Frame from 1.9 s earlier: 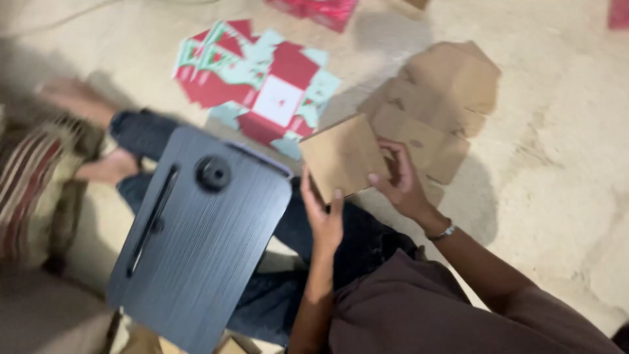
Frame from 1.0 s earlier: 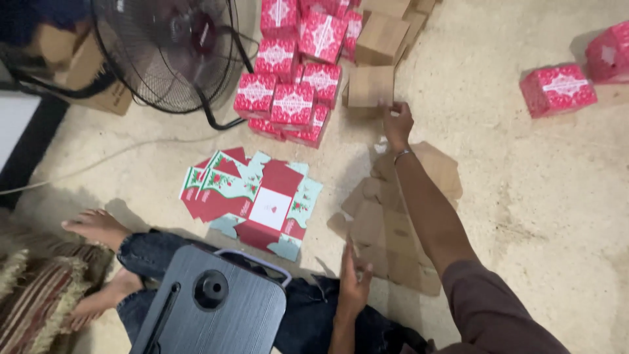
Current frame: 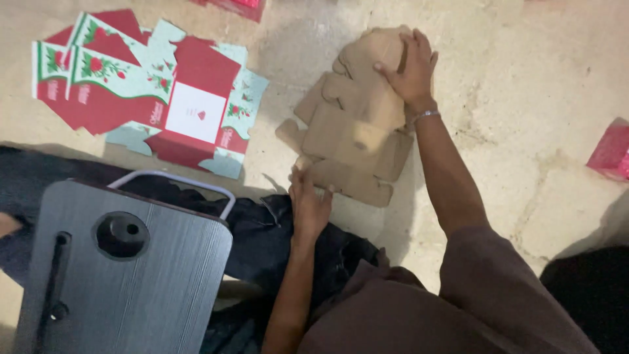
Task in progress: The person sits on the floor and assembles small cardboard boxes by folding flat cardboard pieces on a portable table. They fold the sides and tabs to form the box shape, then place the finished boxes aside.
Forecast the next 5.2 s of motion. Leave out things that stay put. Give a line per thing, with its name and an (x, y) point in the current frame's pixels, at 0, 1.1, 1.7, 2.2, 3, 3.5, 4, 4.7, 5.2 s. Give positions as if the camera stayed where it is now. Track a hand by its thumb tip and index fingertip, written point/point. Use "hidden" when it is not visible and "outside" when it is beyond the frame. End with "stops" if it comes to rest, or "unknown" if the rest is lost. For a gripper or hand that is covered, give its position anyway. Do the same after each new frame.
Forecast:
wood-grain cardboard box blank: (362, 118) (368, 123) (367, 137) (368, 134) (383, 127) (367, 156) outside outside outside
left hand: (330, 188)/(310, 168) (293, 172)/(296, 163) (309, 172)/(308, 166) (311, 172)/(310, 166) (331, 167)/(331, 162) (306, 202)/(315, 214) (236, 334)/(263, 320) (271, 264)/(277, 269) outside
right hand: (376, 64)/(401, 34) (343, 144)/(356, 114) (342, 192)/(337, 173) (343, 189)/(336, 171) (350, 209)/(344, 202) (329, 182)/(321, 185) outside outside/(134, 352) outside

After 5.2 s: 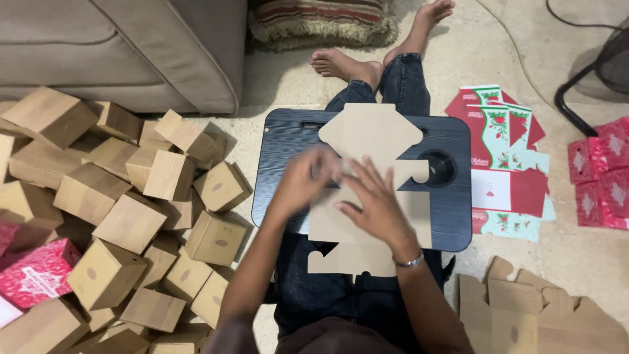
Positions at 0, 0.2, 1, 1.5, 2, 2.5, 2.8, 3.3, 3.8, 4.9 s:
wood-grain cardboard box blank: (370, 187) (368, 189) (361, 209) (359, 195) (363, 189) (365, 194) (364, 198) (362, 174) (360, 166) (343, 201)
left hand: (336, 170)/(335, 161) (358, 111)/(350, 87) (350, 208)/(359, 180) (339, 150)/(357, 135) (348, 223)/(367, 200) (349, 238)/(368, 218) (356, 187)/(365, 187) (357, 226)/(369, 191) (352, 239)/(361, 216) (401, 266)/(406, 235)
right hand: (337, 207)/(336, 176) (348, 219)/(353, 186) (357, 178)/(368, 152) (364, 203)/(369, 191) (348, 280)/(339, 244) (343, 189)/(350, 160) (448, 235)/(454, 208) (377, 253)/(364, 223) (364, 212)/(361, 188) (418, 188)/(417, 185)

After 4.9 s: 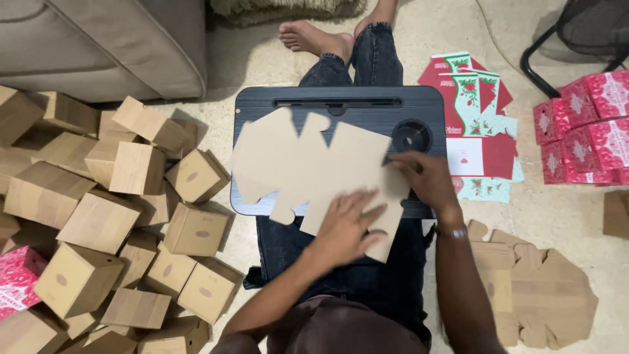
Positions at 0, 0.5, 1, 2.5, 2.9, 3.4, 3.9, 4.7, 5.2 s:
left hand: (380, 238)/(384, 207) (375, 198)/(374, 181) (326, 158)/(327, 109) (273, 181)/(274, 164) (266, 156)/(259, 131) (267, 247)/(262, 176) (261, 198)/(251, 159) (298, 221)/(277, 194) (299, 190)/(282, 175)
right hand: (393, 159)/(392, 157) (364, 173)/(364, 156) (364, 187)/(366, 151) (278, 187)/(282, 158) (294, 164)/(293, 150) (291, 172)/(274, 149) (268, 210)/(267, 148) (312, 220)/(293, 172) (305, 190)/(306, 140)

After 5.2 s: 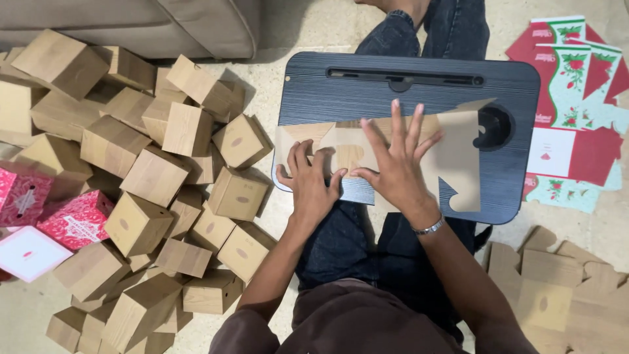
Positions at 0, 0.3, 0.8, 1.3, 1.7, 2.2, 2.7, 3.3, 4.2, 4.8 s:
wood-grain cardboard box blank: (378, 157) (373, 159) (377, 139) (366, 136) (368, 128) (373, 140) (352, 132) (358, 128) (350, 121) (365, 93)
left hand: (346, 172)/(330, 154) (328, 175)/(346, 155) (387, 184)/(352, 129) (358, 156)/(352, 136) (383, 152)/(372, 142) (401, 159)/(401, 146) (389, 150)/(396, 140) (325, 160)/(330, 157) (348, 162)/(358, 158) (332, 163)/(341, 135)
right hand: (352, 174)/(362, 121) (388, 236)/(380, 186) (401, 169)/(414, 131) (424, 246)/(419, 181) (442, 166)/(463, 161) (442, 169)/(446, 171) (405, 165)/(409, 167) (398, 164)/(399, 172) (381, 172)/(384, 175) (350, 191)/(348, 163)

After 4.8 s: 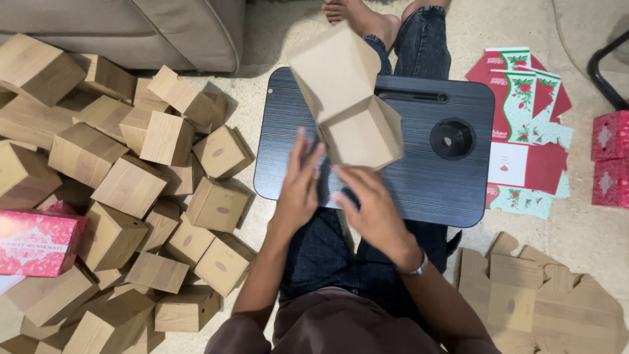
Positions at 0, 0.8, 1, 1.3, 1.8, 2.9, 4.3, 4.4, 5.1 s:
wood-grain cardboard box blank: (346, 103) (352, 112) (357, 110) (371, 112) (374, 119) (383, 129) (364, 135) (361, 135) (365, 130)
left hand: (315, 170)/(324, 142) (344, 168)/(353, 151) (339, 169)/(350, 149) (348, 173)/(362, 156) (343, 173)/(359, 145) (345, 171)/(342, 172) (359, 51)/(341, 32) (364, 73)/(363, 50) (341, 89)/(343, 63)
right hand: (332, 196)/(331, 169) (362, 151)/(361, 148) (368, 150)/(367, 150) (365, 151)/(362, 149) (364, 159)/(356, 153) (360, 171)/(353, 162) (426, 80)/(453, 56) (401, 93)/(413, 55) (411, 97)/(421, 63)

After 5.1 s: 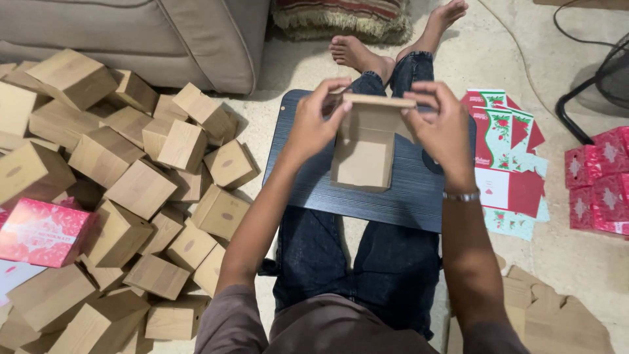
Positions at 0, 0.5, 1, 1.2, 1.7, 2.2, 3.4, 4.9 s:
wood-grain cardboard box blank: (367, 140) (372, 161) (370, 158) (371, 159) (368, 156) stops
left hand: (348, 104)/(351, 83) (342, 169)/(338, 133) (342, 164)/(337, 134) (346, 168)/(338, 138) (341, 162)/(334, 141) (338, 161)/(335, 140) (337, 164)/(334, 143) (354, 163)/(336, 146)
right hand: (406, 114)/(414, 87) (404, 160)/(407, 129) (399, 156)/(400, 133) (401, 157)/(401, 134) (398, 159)/(398, 135) (399, 159)/(397, 136) (396, 167)/(395, 144) (386, 167)/(392, 151)

